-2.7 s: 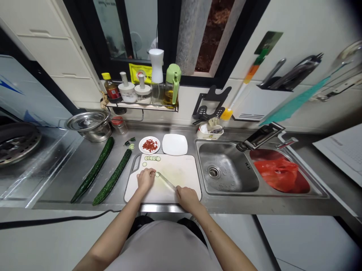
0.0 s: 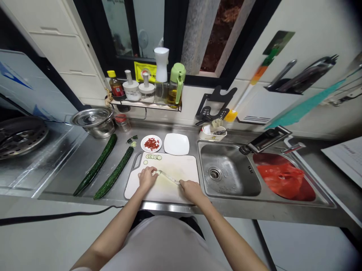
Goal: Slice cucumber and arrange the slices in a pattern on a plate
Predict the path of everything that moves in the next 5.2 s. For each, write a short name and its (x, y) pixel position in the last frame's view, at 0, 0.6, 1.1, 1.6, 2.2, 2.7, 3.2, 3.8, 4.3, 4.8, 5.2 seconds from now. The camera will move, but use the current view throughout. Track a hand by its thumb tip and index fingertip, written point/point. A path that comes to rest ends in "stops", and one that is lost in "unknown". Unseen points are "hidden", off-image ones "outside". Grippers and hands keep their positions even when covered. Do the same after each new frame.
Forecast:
kitchen knife: (173, 180) (178, 179) (178, 178) (180, 179) (181, 179) (180, 178) (178, 179) (171, 185) stops
cucumber slice: (158, 172) (150, 166) (146, 162) hidden hidden hidden (145, 164) stops
cucumber slice: (159, 157) (159, 157) (159, 157) (159, 157) (160, 158) (160, 158) (160, 173) stops
left hand: (156, 173)/(156, 170) (149, 166)/(148, 166) (144, 163)/(145, 162) (150, 158)/(150, 157) (158, 158)/(159, 157) (158, 159)/(159, 158) (158, 172)/(159, 171) stops
right hand: (182, 185)/(181, 186) (184, 187)/(184, 188) (184, 185)/(184, 187) (186, 186)/(186, 189) (186, 186)/(185, 187) (186, 187)/(186, 187) (184, 186)/(185, 188) (178, 191)/(178, 192) stops

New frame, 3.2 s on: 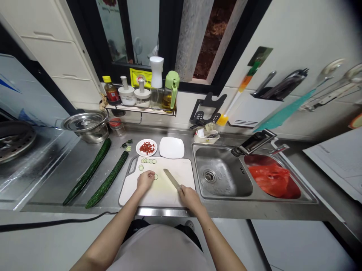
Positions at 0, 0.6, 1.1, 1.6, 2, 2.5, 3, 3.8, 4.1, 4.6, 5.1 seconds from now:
kitchen knife: (174, 182) (167, 188) (167, 188) (166, 188) (166, 188) (166, 187) (167, 188) (167, 185) (171, 186) (176, 182) (176, 181)
cucumber slice: (156, 177) (154, 178) (155, 178) (155, 178) (155, 178) (155, 178) (155, 178) (156, 177) (156, 177) (156, 177) (146, 173)
left hand: (153, 176)/(155, 175) (151, 175)/(154, 175) (151, 175)/(154, 175) (151, 175)/(154, 175) (151, 175)/(154, 175) (151, 175)/(154, 175) (151, 175)/(154, 175) (151, 175)/(154, 175) (151, 175)/(154, 175) (154, 176)/(156, 175) (144, 172)/(145, 171)
right hand: (180, 190)/(181, 191) (175, 195)/(174, 196) (175, 196)/(174, 197) (176, 196)/(173, 196) (176, 196)/(172, 195) (175, 196)/(172, 194) (176, 197)/(173, 196) (177, 190)/(174, 190) (182, 192)/(178, 190) stops

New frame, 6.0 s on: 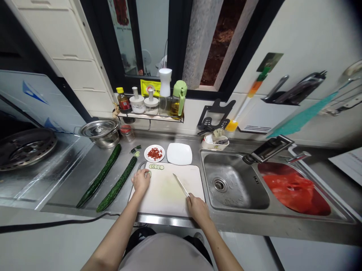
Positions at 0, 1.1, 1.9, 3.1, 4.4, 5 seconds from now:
kitchen knife: (183, 188) (182, 189) (178, 193) (177, 197) (175, 193) (175, 193)
cucumber slice: (162, 167) (163, 170) (163, 185) stops
left hand: (148, 173)/(149, 171) (161, 170)/(163, 169) (159, 184)/(161, 182) (161, 185)/(161, 182) stops
right hand: (189, 197)/(189, 198) (189, 197)/(188, 198) (186, 201)/(186, 201) (188, 205)/(186, 205) (186, 201)/(181, 199) (186, 200)/(181, 198)

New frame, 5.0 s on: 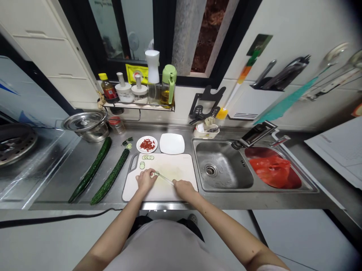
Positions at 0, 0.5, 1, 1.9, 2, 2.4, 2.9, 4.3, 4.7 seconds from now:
kitchen knife: (169, 180) (169, 178) (170, 179) (177, 175) stops
cucumber slice: (157, 174) (157, 173) (156, 174) (156, 174) (155, 175) (145, 171) (142, 167) hidden hidden
cucumber slice: (152, 157) (152, 157) (152, 157) (152, 157) (152, 157) (152, 157) (152, 157) (152, 157) (155, 168)
left hand: (156, 175)/(155, 172) (156, 174)/(155, 172) (156, 174)/(155, 172) (155, 174)/(155, 174) (154, 175)/(154, 175) (143, 170)/(143, 170) (140, 166)/(140, 165) (150, 157)/(151, 157) (152, 163)/(153, 162)
right hand: (179, 186)/(175, 185) (180, 181)/(176, 181) (181, 180)/(178, 181) (181, 183)/(182, 184) stops

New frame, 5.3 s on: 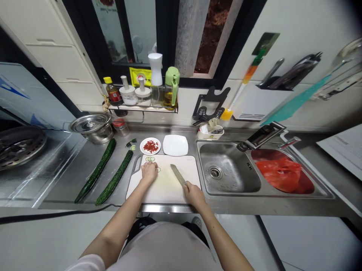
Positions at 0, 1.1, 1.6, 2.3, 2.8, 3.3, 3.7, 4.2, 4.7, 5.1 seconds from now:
kitchen knife: (180, 178) (175, 187) (175, 188) (173, 187) (173, 185) (172, 184) (172, 182) (179, 181) stops
cucumber slice: (158, 170) (161, 177) (161, 177) (160, 178) (160, 177) (161, 177) (160, 177) (161, 177) (161, 178) (156, 176)
left hand: (156, 168)/(157, 168) (157, 175)/(157, 174) (157, 176)/(157, 174) (157, 176)/(157, 174) (157, 175)/(157, 174) (158, 177)/(158, 174) (159, 176)/(158, 174) (159, 177)/(158, 175) (159, 177)/(160, 176) (155, 176)/(155, 176)
right hand: (185, 185)/(186, 187) (182, 192)/(183, 194) (182, 194)/(183, 195) (184, 195)/(181, 194) (183, 193)/(180, 192) (183, 191)/(180, 190) (184, 186)/(180, 185) (186, 188)/(187, 188) stops

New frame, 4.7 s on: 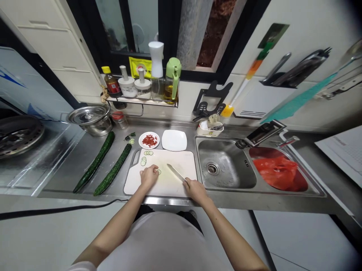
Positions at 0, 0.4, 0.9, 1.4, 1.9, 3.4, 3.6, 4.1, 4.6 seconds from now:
kitchen knife: (179, 175) (178, 175) (176, 173) (177, 173) (177, 172) (176, 173) (177, 172) (173, 179) (172, 179)
cucumber slice: (159, 172) (154, 170) (142, 165) (142, 162) hidden (143, 165) (143, 165) hidden hidden
cucumber slice: (151, 153) (151, 153) (151, 153) (151, 153) (151, 152) (160, 170) stops
left hand: (157, 171)/(158, 170) (153, 169)/(153, 170) (141, 165)/(141, 164) (143, 160)/(144, 158) (150, 154)/(150, 151) (157, 168)/(159, 167) stops

